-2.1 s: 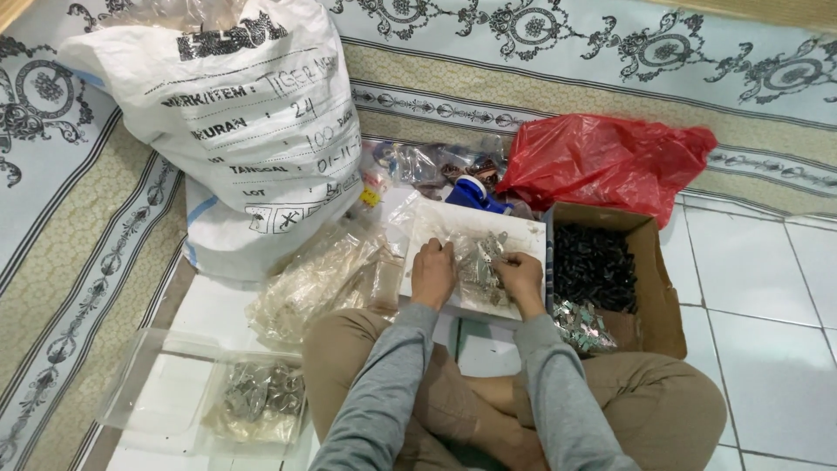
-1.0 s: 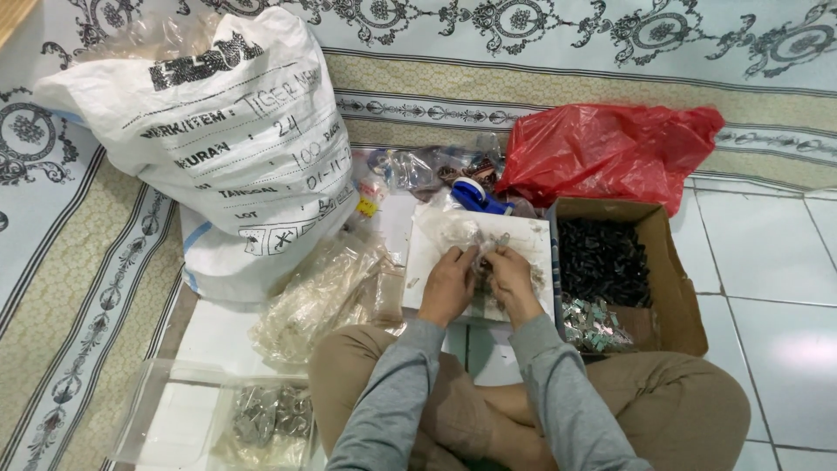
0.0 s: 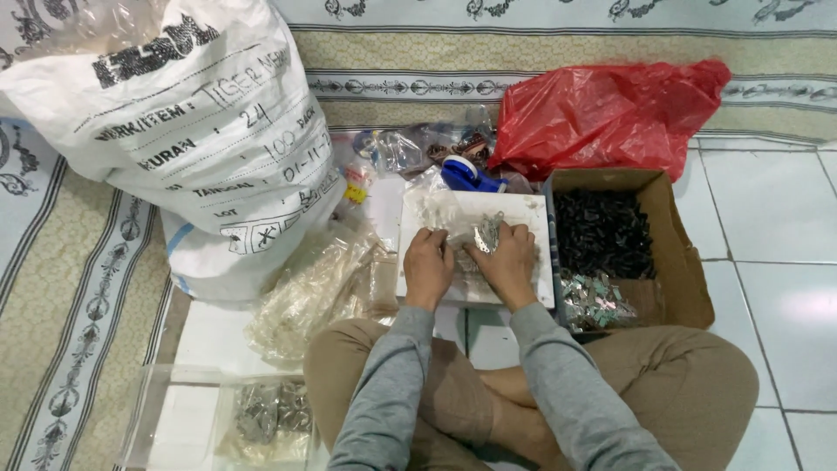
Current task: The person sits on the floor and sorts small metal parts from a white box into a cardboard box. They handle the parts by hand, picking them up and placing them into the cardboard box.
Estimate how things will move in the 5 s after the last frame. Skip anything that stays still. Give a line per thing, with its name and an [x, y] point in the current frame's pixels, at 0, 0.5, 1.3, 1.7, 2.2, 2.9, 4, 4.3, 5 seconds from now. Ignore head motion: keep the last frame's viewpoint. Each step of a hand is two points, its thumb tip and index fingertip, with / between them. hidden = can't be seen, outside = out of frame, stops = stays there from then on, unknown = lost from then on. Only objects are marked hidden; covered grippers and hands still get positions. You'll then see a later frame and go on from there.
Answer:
left hand: [445, 246]/[446, 236] [451, 251]/[452, 239] [454, 246]/[463, 238] [449, 243]/[452, 230] [451, 250]/[453, 241] [454, 246]/[457, 237] [453, 261]/[457, 254] [454, 263]/[457, 252] [457, 252]/[460, 245]
right hand: [468, 249]/[500, 227] [483, 245]/[488, 238] [471, 240]/[482, 222] [481, 236]/[484, 219] [488, 260]/[495, 249] [491, 257]/[496, 252] [495, 271]/[503, 261] [494, 272]/[502, 263] [480, 278]/[485, 271]

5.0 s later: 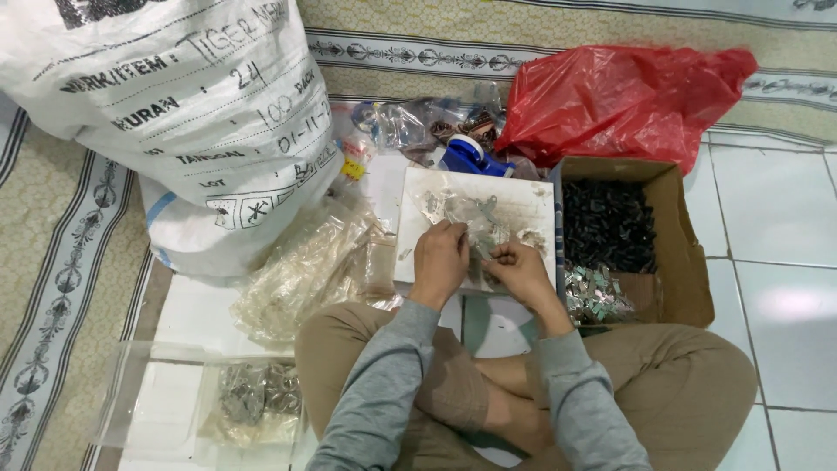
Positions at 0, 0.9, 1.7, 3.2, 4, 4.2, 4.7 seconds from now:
bunch of small silver metal parts: [487, 241] [476, 226] [484, 236] [476, 234] [481, 234] stops
left hand: [462, 238]/[464, 230] [444, 237]/[442, 229] [454, 239]/[452, 234] [451, 232]/[450, 220] [458, 236]/[454, 228] [458, 236]/[455, 227] [457, 240]/[462, 229]
right hand: [482, 265]/[487, 259] [474, 214]/[499, 199] [512, 215]/[508, 195] [487, 236]/[496, 230] [504, 243]/[503, 243] [505, 237]/[505, 226] [480, 235]/[482, 227]

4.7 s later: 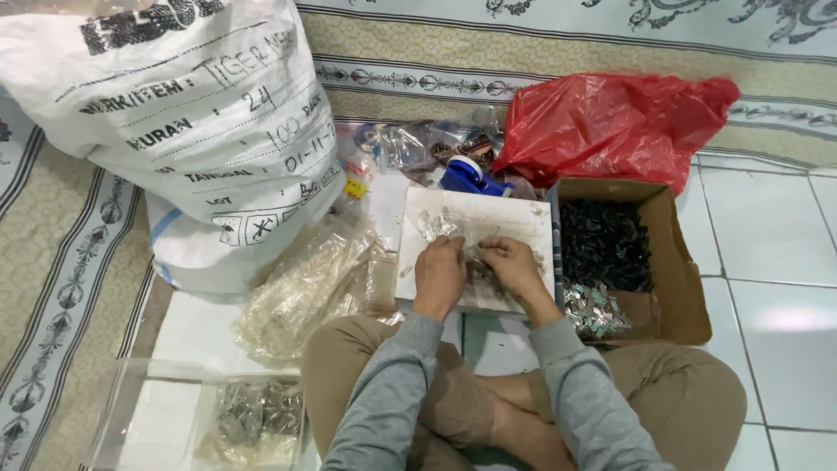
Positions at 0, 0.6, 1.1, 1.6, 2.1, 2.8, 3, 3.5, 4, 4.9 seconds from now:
bunch of small silver metal parts: [479, 258] [479, 261] [482, 255] [485, 254] [478, 248] [478, 256] [474, 247] stops
right hand: [479, 252]/[481, 244] [489, 252]/[484, 243] [491, 261]/[502, 256] [508, 258]/[509, 248] [474, 249]/[494, 226] [485, 253]/[492, 247] [488, 253]/[492, 251] [484, 252]/[492, 240] [487, 253]/[489, 247] [485, 258]/[487, 253]

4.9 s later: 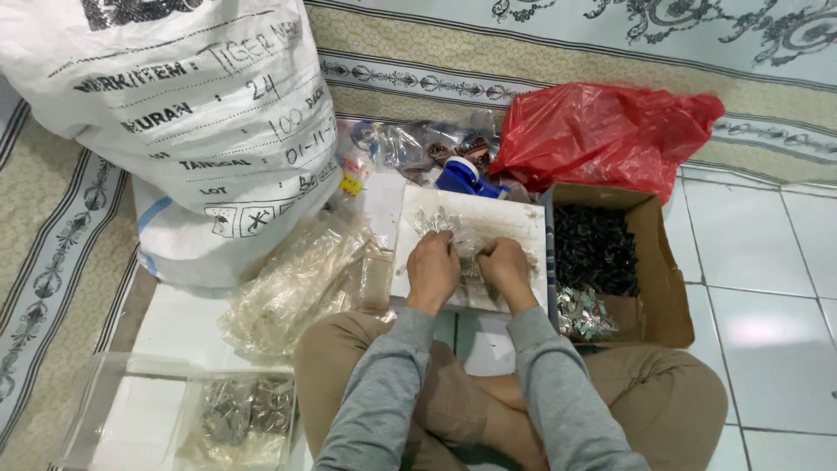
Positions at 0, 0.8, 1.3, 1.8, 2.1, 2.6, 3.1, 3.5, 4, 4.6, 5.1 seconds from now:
small clear plastic bag: [446, 228] [445, 229] [443, 226] [448, 228] [448, 228] [443, 228] [445, 229] [445, 230] [448, 233] [467, 238] [472, 241]
left hand: [449, 248]/[450, 237] [453, 254]/[455, 243] [447, 244]/[448, 234] [448, 245]/[449, 236] [448, 245]/[449, 236] [447, 245]/[448, 236] [453, 255]/[454, 244] [456, 256]/[459, 247] [465, 263]/[464, 251] [464, 280]/[467, 251] [454, 269]/[460, 247]
right hand: [481, 258]/[484, 254] [472, 255]/[477, 251] [477, 263]/[491, 253] [478, 252]/[480, 246] [477, 253]/[479, 240] [470, 261]/[477, 254] [474, 278]/[481, 271] [484, 266]/[492, 251] [472, 258]/[488, 229] [496, 282]/[498, 275] [488, 286]/[485, 272]

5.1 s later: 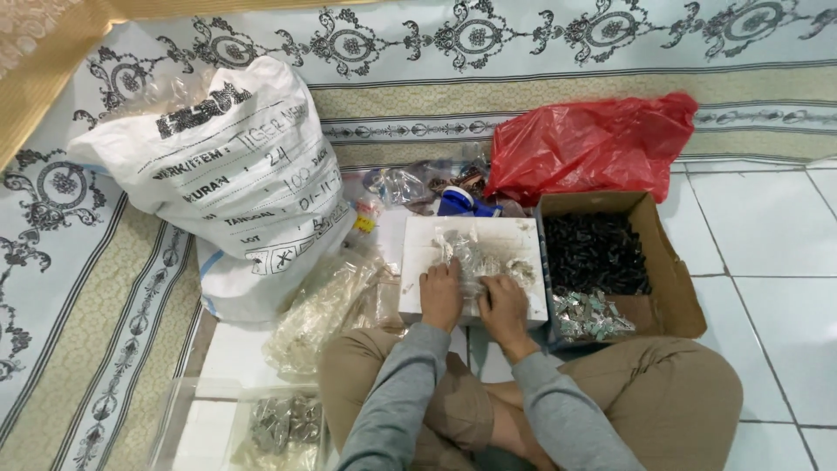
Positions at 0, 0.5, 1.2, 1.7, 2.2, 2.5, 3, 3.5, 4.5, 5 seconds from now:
left hand: [451, 281]/[453, 261] [462, 287]/[461, 283] [461, 289]/[457, 279] [454, 286]/[450, 262] [457, 286]/[456, 268] [453, 284]/[452, 278] [459, 298]/[454, 292] [457, 296]/[462, 290] [461, 310]/[462, 295] [450, 315]/[457, 309]
right hand: [483, 293]/[479, 281] [481, 292]/[479, 283] [471, 292]/[472, 278] [474, 287]/[474, 281] [477, 293]/[473, 276] [478, 289]/[470, 270] [482, 294]/[482, 289] [487, 293]/[475, 286] [486, 312]/[480, 298] [490, 318]/[481, 306]

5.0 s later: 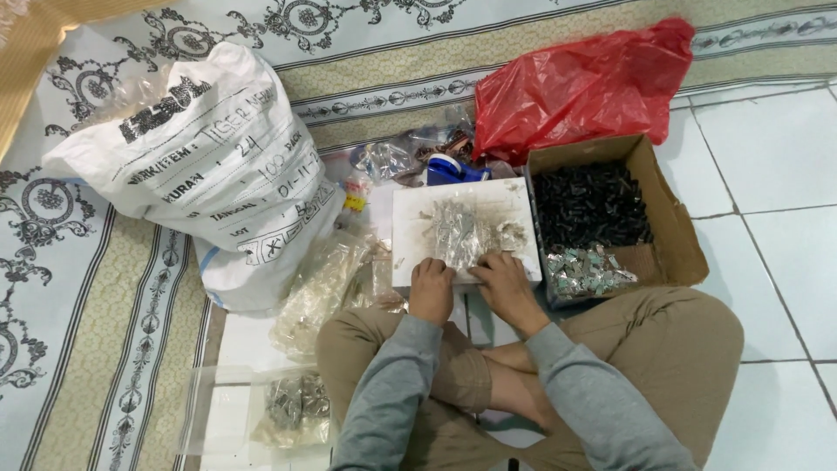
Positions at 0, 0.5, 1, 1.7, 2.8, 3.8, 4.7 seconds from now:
left hand: [445, 285]/[451, 278] [451, 277]/[454, 269] [452, 263]/[453, 262] [450, 275]/[453, 272] [477, 271]/[465, 246] [497, 269]/[470, 237] [493, 272]/[468, 237]
right hand: [482, 284]/[472, 273] [476, 276]/[472, 250] [484, 260]/[481, 256] [472, 284]/[470, 258] [473, 242]/[480, 241] [468, 163]/[471, 168] [481, 171]/[493, 173]

